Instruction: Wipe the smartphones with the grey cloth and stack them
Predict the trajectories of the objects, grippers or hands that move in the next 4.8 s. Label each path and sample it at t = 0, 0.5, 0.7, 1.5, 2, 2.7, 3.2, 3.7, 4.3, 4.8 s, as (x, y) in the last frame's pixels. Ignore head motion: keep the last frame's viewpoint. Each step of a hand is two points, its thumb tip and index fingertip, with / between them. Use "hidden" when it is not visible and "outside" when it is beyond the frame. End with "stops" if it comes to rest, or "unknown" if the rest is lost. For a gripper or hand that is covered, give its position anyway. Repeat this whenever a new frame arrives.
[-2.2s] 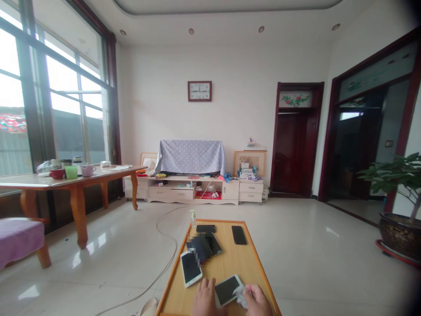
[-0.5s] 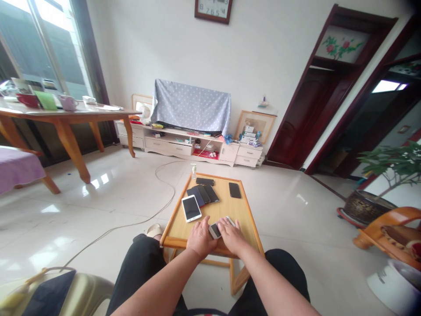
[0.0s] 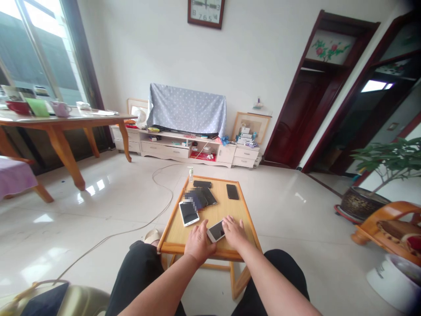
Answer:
small white smartphone: (218, 231) (219, 230) (220, 228) (224, 200) (233, 188) stops
white smartphone with exposed battery: (189, 212) (189, 212) (189, 212) (189, 212) (189, 212) (189, 212) (186, 211) (185, 213) (196, 217) (212, 225)
grey cloth: hidden hidden hidden hidden hidden (251, 202) (239, 209) (234, 213) (233, 216) (227, 219)
left hand: (212, 244)/(207, 221) (218, 241)/(216, 230) (225, 236)/(222, 224) (240, 198)/(234, 201) (248, 186)/(243, 187) (250, 184)/(239, 184) (225, 196)/(219, 190) (199, 215)/(193, 204) (200, 227)/(201, 215) (208, 236)/(216, 228)
right hand: (223, 224)/(221, 219) (238, 226)/(232, 227) (241, 221)/(236, 225) (253, 214)/(249, 214) (250, 211)/(245, 210) (253, 202)/(251, 203) (239, 209)/(239, 210) (237, 213)/(236, 215) (236, 216)/(235, 217) (234, 216)/(232, 218)

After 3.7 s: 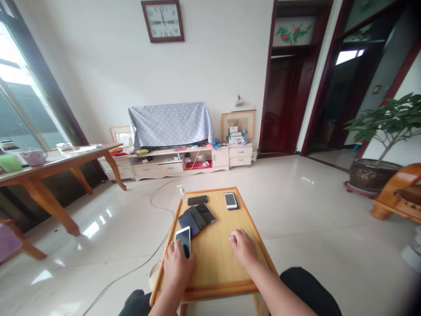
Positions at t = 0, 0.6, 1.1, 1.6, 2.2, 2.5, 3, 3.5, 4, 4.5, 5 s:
white smartphone with exposed battery: (183, 242) (195, 246) (214, 250) (211, 255) (212, 254) (210, 255) (211, 255) (213, 252) (211, 255) stops
grey cloth: (232, 238) (231, 241) (224, 249) (216, 258) (207, 263) (202, 265) (194, 270) (194, 269) (194, 268) (206, 263) (217, 258)
left hand: (189, 253)/(180, 240) (187, 276)/(189, 257) (202, 284)/(211, 267) (191, 291)/(186, 262) (189, 288)/(183, 260) (192, 292)/(182, 261) (188, 291)/(181, 262) (185, 286)/(178, 260) (190, 291)/(182, 263) (192, 292)/(183, 263) (192, 293)/(189, 272)
right hand: (234, 238)/(233, 240) (234, 241)/(233, 243) (231, 242)/(231, 245) (220, 258)/(216, 256) (189, 299)/(185, 287) (207, 271)/(208, 260) (192, 280)/(193, 268) (179, 287)/(177, 275) (195, 273)/(194, 263) (201, 261)/(200, 252) (214, 271)/(212, 259)

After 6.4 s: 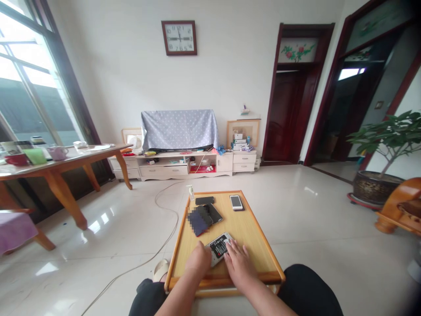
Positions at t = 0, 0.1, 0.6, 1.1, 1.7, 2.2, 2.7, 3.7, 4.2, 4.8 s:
grey cloth: (228, 243) (228, 243) (227, 244) hidden hidden (221, 236) (222, 235) hidden hidden hidden
right hand: (226, 254)/(226, 242) (226, 255)/(225, 243) (226, 257)/(226, 245) (214, 264)/(210, 255) (209, 269)/(202, 264) (221, 241)/(217, 237) (223, 243)/(220, 236) (221, 265)/(216, 257) (211, 257)/(204, 252) (217, 251)/(212, 246)

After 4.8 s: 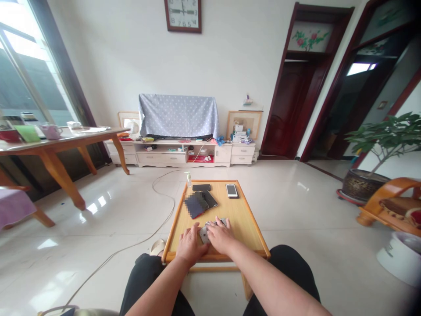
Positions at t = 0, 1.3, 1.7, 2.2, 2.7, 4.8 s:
white smartphone with exposed battery: (212, 231) (216, 229) (215, 231) (215, 229) (216, 230) (213, 214)
right hand: (211, 230)/(206, 225) (209, 244)/(203, 238) (222, 238)/(219, 232) (215, 237)/(211, 231) (210, 235)/(205, 230) unknown

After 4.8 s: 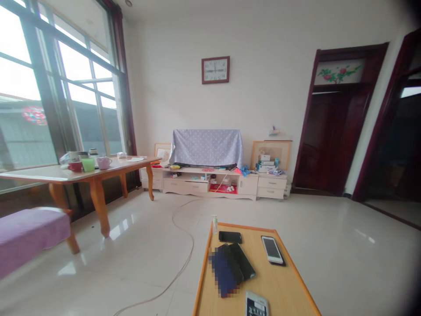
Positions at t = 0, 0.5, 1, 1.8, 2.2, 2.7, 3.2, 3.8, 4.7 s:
white smartphone with exposed battery: (257, 307) (257, 307) outside outside outside outside outside outside outside
grey cloth: hidden hidden outside outside (293, 311) (275, 294) (285, 304) outside outside

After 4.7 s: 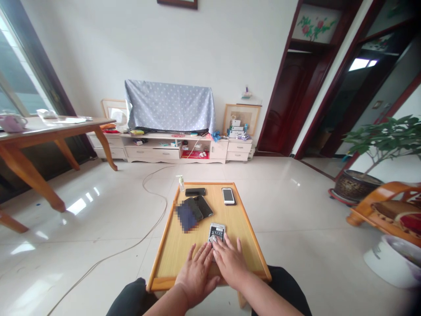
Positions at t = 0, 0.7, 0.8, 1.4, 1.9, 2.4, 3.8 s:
white smartphone with exposed battery: (217, 236) (219, 244) (217, 240) (219, 241) (221, 248) (217, 245) (221, 242)
grey cloth: (214, 239) (220, 255) (222, 243) (222, 232) (229, 255) (224, 238) (239, 236)
left hand: (219, 281)/(218, 250) (220, 281)/(216, 249) (220, 281)/(217, 251) (217, 276)/(213, 251) (220, 288)/(218, 259) (220, 282)/(215, 253) (217, 264)/(217, 248)
right hand: (216, 250)/(211, 241) (223, 266)/(216, 253) (225, 257)/(219, 246) (222, 243)/(218, 234) (233, 241)/(230, 244) (227, 239)/(222, 235) (243, 240)/(239, 235)

